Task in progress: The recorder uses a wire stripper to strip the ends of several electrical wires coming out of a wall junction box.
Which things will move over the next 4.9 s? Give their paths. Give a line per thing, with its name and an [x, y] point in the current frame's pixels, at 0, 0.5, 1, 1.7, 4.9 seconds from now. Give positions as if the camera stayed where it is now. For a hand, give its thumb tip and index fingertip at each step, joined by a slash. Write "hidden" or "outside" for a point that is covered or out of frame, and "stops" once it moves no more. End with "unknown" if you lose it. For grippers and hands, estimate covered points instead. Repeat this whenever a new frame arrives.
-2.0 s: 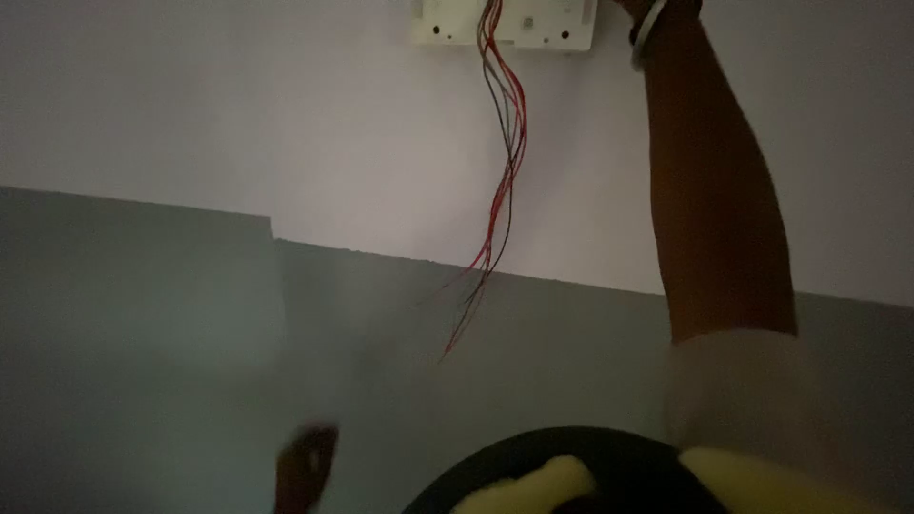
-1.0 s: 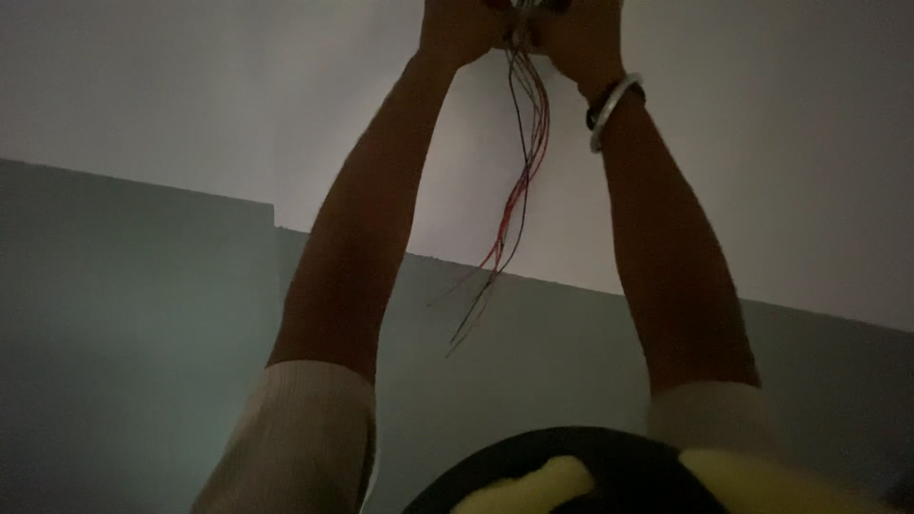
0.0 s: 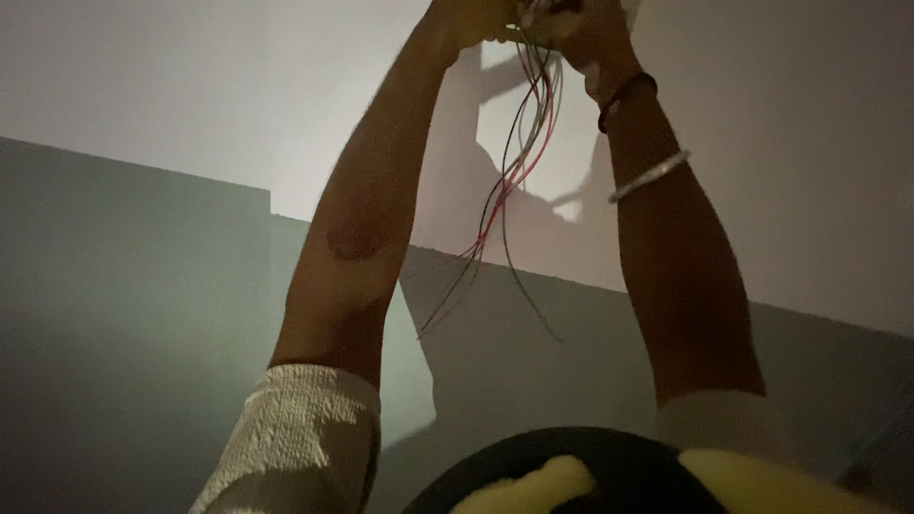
bunch of red, black and green wires: [517, 168] [528, 166] [549, 135] [504, 186] [450, 194]
left hand: [503, 35]/[483, 29] outside/[536, 2] [529, 11]/outside [506, 151]/[509, 134] [510, 388]/[509, 386]
right hand: [536, 15]/[539, 13] [556, 34]/[552, 33] [551, 101]/[543, 124] [541, 263]/[529, 259] unknown

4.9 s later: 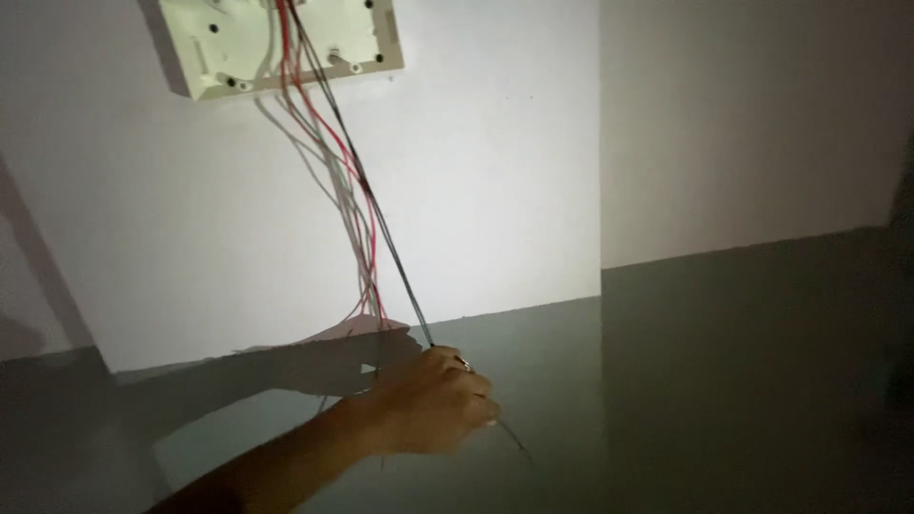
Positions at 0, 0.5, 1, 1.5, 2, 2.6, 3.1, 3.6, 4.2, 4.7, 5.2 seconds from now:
orange-handled pliers: hidden hidden [518, 444] [521, 438] [525, 438] [529, 443] [521, 405] [521, 420] [550, 411] [535, 384] [531, 379]
bunch of red, black and green wires: [363, 193] [369, 213] [377, 205] [379, 218] [385, 217] [383, 210] [386, 203] [374, 208] [372, 198] [375, 188] [387, 192]
left hand: [484, 430]/[484, 422] [503, 421]/[517, 413] [501, 408]/[506, 394] [498, 412]/[503, 401] [502, 407]/[507, 399] [492, 387]/[491, 380] [503, 381]/[503, 372] [504, 415]/[492, 398] [506, 351]/[504, 348] [513, 345]/[510, 343] [513, 348]/[513, 343]

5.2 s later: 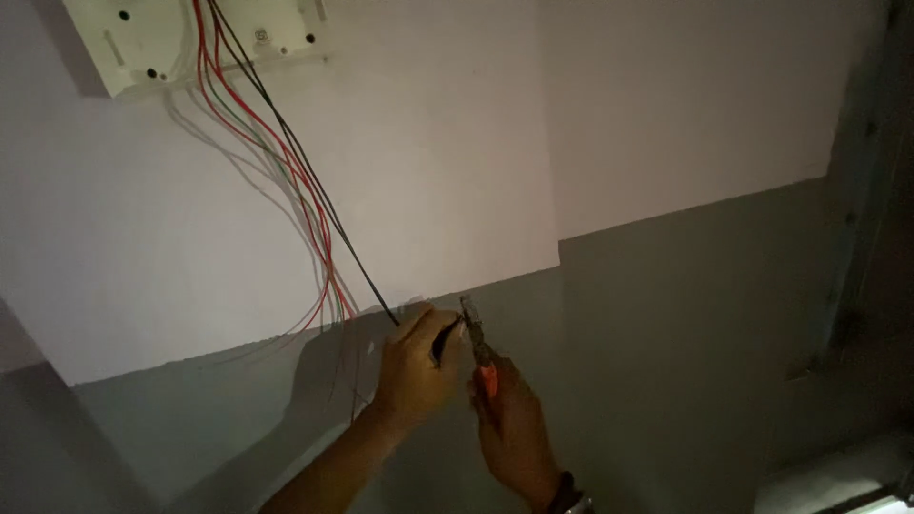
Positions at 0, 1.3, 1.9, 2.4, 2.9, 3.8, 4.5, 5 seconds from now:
orange-handled pliers: [481, 357] hidden hidden [542, 468] [510, 429] [516, 425] [571, 415] [602, 409]
bunch of red, black and green wires: [307, 178] [332, 210] [348, 238] [329, 235] [330, 233] [340, 231] [353, 243] [339, 232]
left hand: [458, 328]/[458, 323] [459, 385]/[460, 389] [317, 437]/[326, 422] [453, 420]/[447, 408] [443, 420]/[447, 429] [473, 423]/[442, 446] [327, 439]/[316, 421] [338, 397]/[354, 382]

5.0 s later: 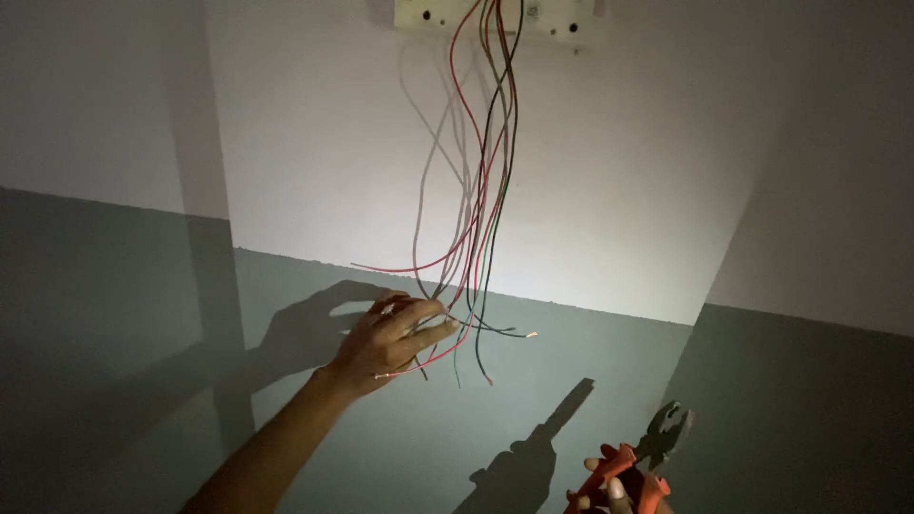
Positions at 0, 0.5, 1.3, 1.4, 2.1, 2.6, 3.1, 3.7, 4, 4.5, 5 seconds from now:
orange-handled pliers: [643, 463] [591, 414] [572, 390] [570, 392] [642, 375] [624, 425] [612, 429] [567, 388] [563, 374] [561, 391] [657, 386]
bunch of red, black and green wires: [488, 186] [480, 166] [492, 162] [494, 161] [498, 153] [491, 179] [489, 178] [495, 170] [493, 198] [496, 231] [480, 227]
left hand: [428, 329]/[447, 323] [507, 336]/[523, 334] [527, 365]/[542, 360] [521, 367]/[540, 360] [547, 382]/[506, 374] [378, 281]/[383, 285] [414, 274]/[410, 269] [533, 373]/[551, 359] [531, 370]/[540, 364] [543, 394]/[530, 368] [499, 341]/[493, 345]
right hand: [608, 470]/[618, 453] [569, 444]/[579, 402] [559, 412]/[556, 384] [559, 412]/[554, 387] [613, 383]/[589, 379] [591, 430]/[585, 421] [588, 431]/[593, 418] [553, 425]/[550, 385] [570, 406]/[573, 359] [556, 411]/[554, 406] [626, 390]/[611, 373]

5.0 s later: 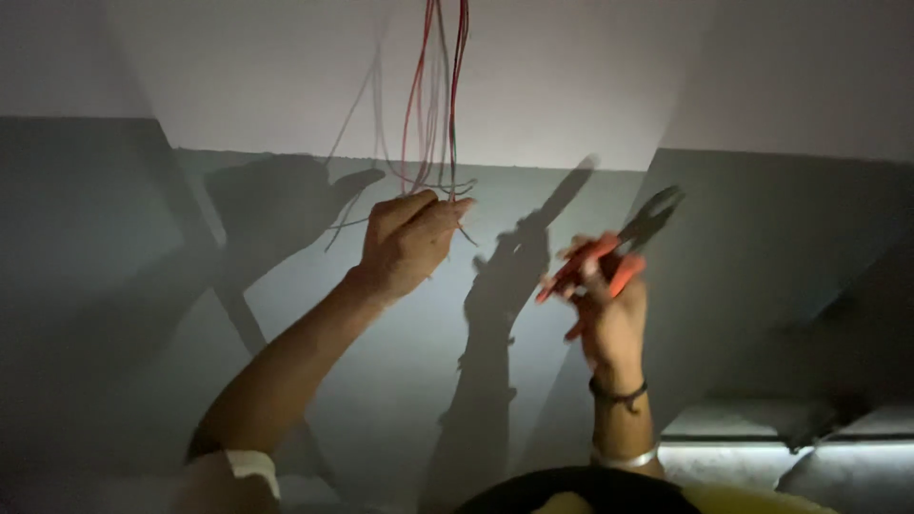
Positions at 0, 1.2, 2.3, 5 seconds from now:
orange-handled pliers: [623, 248] [577, 327] [501, 304] hidden
bunch of red, black and green wires: [436, 107] [422, 146] [423, 135] [403, 152]
left hand: [470, 226]/[465, 231] [410, 264]/[408, 257] [475, 282]/[484, 270] [365, 414]/[361, 410]
right hand: [595, 256]/[579, 244] [561, 339]/[551, 328] [486, 329]/[484, 307] [572, 478]/[559, 469]

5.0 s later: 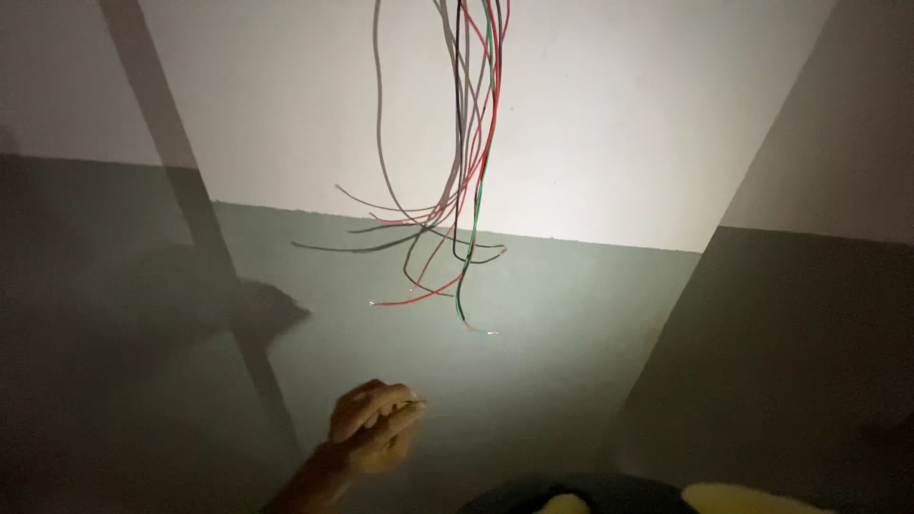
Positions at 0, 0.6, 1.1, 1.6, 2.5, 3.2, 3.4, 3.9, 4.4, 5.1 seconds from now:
bunch of red, black and green wires: [476, 164] [494, 57] [512, 95] [526, 126] [470, 87] [437, 85] [437, 85] [441, 98] [445, 106] [445, 113]
left hand: [423, 400]/[420, 395] outside unknown
right hand: [618, 506]/[605, 493] [580, 16]/[560, 5] unknown

